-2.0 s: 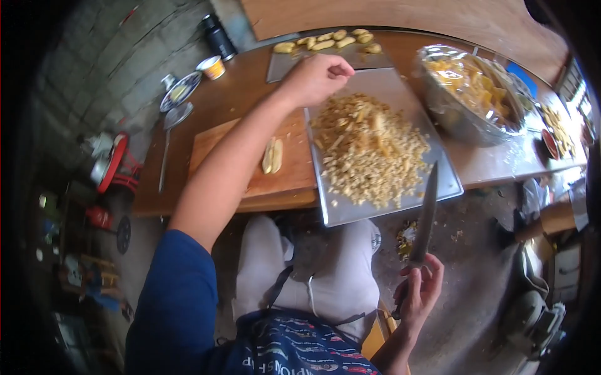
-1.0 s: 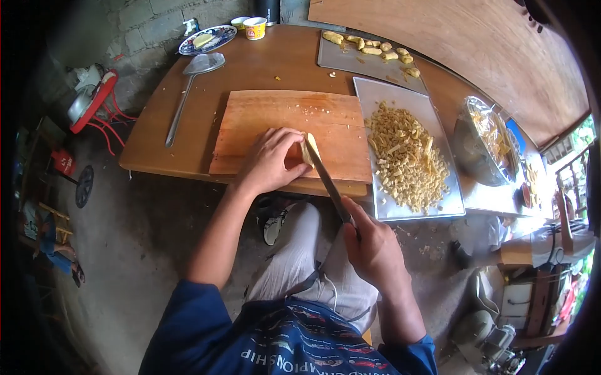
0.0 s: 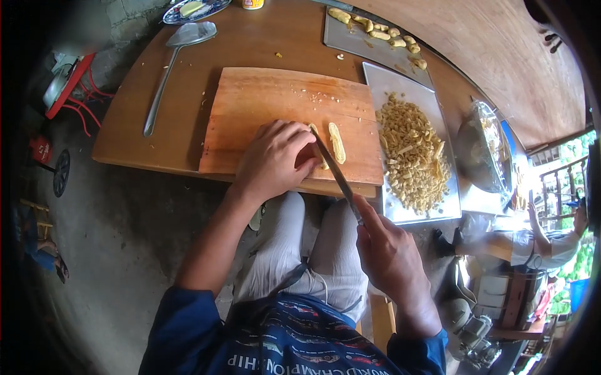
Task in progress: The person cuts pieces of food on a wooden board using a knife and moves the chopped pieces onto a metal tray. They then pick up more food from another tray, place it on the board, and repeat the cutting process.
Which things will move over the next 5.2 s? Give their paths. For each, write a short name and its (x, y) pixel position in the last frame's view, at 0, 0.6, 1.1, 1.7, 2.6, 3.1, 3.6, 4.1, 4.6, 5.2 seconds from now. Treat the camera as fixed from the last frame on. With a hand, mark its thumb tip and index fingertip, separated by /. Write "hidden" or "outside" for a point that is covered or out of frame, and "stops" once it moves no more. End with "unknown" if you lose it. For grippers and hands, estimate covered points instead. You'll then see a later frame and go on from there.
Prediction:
kitchen knife with black handle: (342, 183) (331, 163) (386, 187) (362, 186) (346, 178) (328, 166) (338, 185) (329, 167) (320, 163) (323, 184)
peeled banana half: (319, 149) (319, 150) (328, 159) (324, 146) (316, 148) (317, 145) (315, 146) (311, 147) (316, 144) (310, 147)
left hand: (313, 158)/(309, 140) (310, 157)/(307, 142) (315, 148)/(326, 145) (311, 146)/(312, 139) (307, 145)/(307, 143) (302, 146)/(306, 141) (299, 146)/(301, 142) (295, 147)/(298, 143) (293, 149)/(295, 144) (289, 146)/(288, 145)
right hand: (362, 235)/(358, 197) (347, 205)/(345, 171) (393, 227)/(399, 195) (374, 227)/(374, 193) (358, 222)/(359, 185) (338, 209)/(340, 172) (356, 233)/(352, 194) (344, 214)/(342, 176) (337, 205)/(332, 172) (339, 227)/(335, 190)

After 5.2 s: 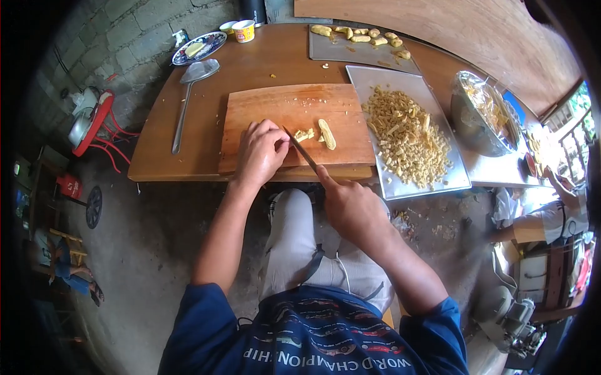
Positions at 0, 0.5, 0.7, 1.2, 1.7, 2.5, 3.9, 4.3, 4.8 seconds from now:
kitchen knife with black handle: (312, 163) (315, 163) (315, 161) (305, 169) (325, 158) (365, 183) (457, 180) (462, 182) (465, 187)
peeled banana half: (299, 137) (292, 137) (293, 139) (297, 139) (302, 138) (320, 134) (434, 127) (432, 121) hidden
left hand: (285, 142)/(284, 140) (274, 136)/(281, 127) (274, 141)/(278, 131) (274, 146)/(271, 139) (280, 138)/(281, 132) (319, 135)/(317, 129) (435, 127)/(432, 121) (434, 123)/(435, 116) (439, 129)/(436, 124)
right hand: (331, 197)/(324, 168) (332, 188)/(326, 162) (336, 189)/(328, 162) (327, 201)/(320, 170) (344, 188)/(336, 161) (380, 211)/(377, 187) (462, 195)/(461, 175) (466, 199)/(467, 178) (469, 203)/(469, 182)

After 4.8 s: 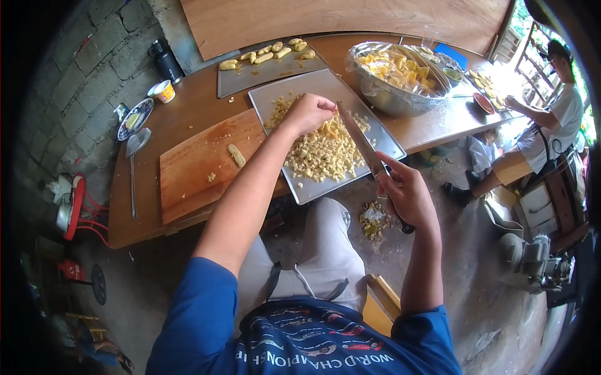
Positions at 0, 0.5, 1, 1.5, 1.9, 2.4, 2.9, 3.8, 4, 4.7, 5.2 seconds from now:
kitchen knife with black handle: (372, 161) (379, 164) (378, 164) (376, 166) (382, 163) (341, 172) (338, 177) (375, 179) (364, 177) (243, 207) (251, 214)
left hand: (334, 114)/(332, 111) (318, 106)/(326, 100) (267, 166)/(266, 161) (267, 144)/(268, 141) (272, 134)/(279, 128) (231, 166)/(231, 147) (208, 174)/(209, 170) (289, 101)/(298, 94) (246, 108)/(255, 100) (171, 187)/(167, 178) (167, 186)/(166, 176)
right hand: (381, 177)/(378, 155) (387, 180)/(384, 158) (389, 183)/(384, 160) (386, 185)/(383, 161) (393, 182)/(390, 158) (354, 190)/(350, 166) (350, 197)/(346, 172) (385, 200)/(384, 174) (374, 200)/(372, 175) (255, 216)/(252, 199) (270, 225)/(262, 208)

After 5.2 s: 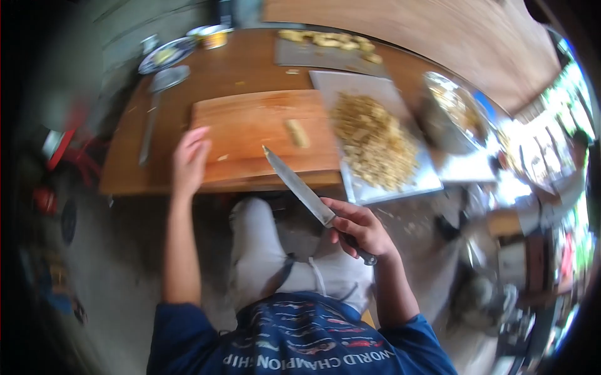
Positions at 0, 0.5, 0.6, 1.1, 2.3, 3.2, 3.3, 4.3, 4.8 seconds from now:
kitchen knife with black handle: (315, 204) (422, 182) (418, 187) (418, 202) (425, 207) (424, 215) (423, 215) (431, 214) (407, 201)
right hand: (338, 221)/(326, 201) (424, 213)/(427, 192) (418, 215)/(421, 196) (417, 233)/(420, 214) (435, 226)/(431, 212) (431, 235)/(428, 220) (430, 235)/(427, 221) (436, 236)/(436, 222) (415, 229)/(414, 211)

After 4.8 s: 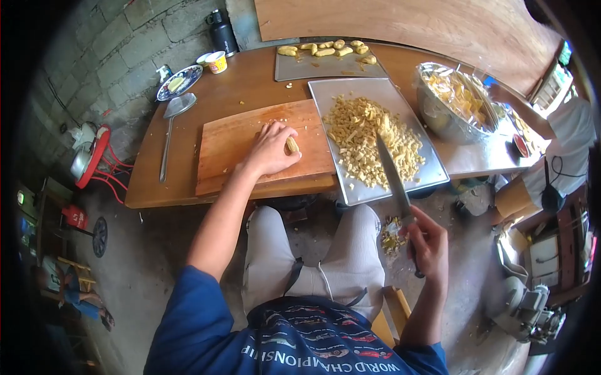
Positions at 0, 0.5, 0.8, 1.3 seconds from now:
kitchen knife with black handle: (400, 197) (298, 181) (282, 176) (278, 170)
peeled banana half: (292, 144) (264, 157) stops
left hand: (295, 155)/(292, 133) (264, 170)/(254, 151) stops
right hand: (410, 226)/(410, 208) (316, 206)/(308, 175) (303, 202)/(291, 173) (300, 203)/(287, 170)

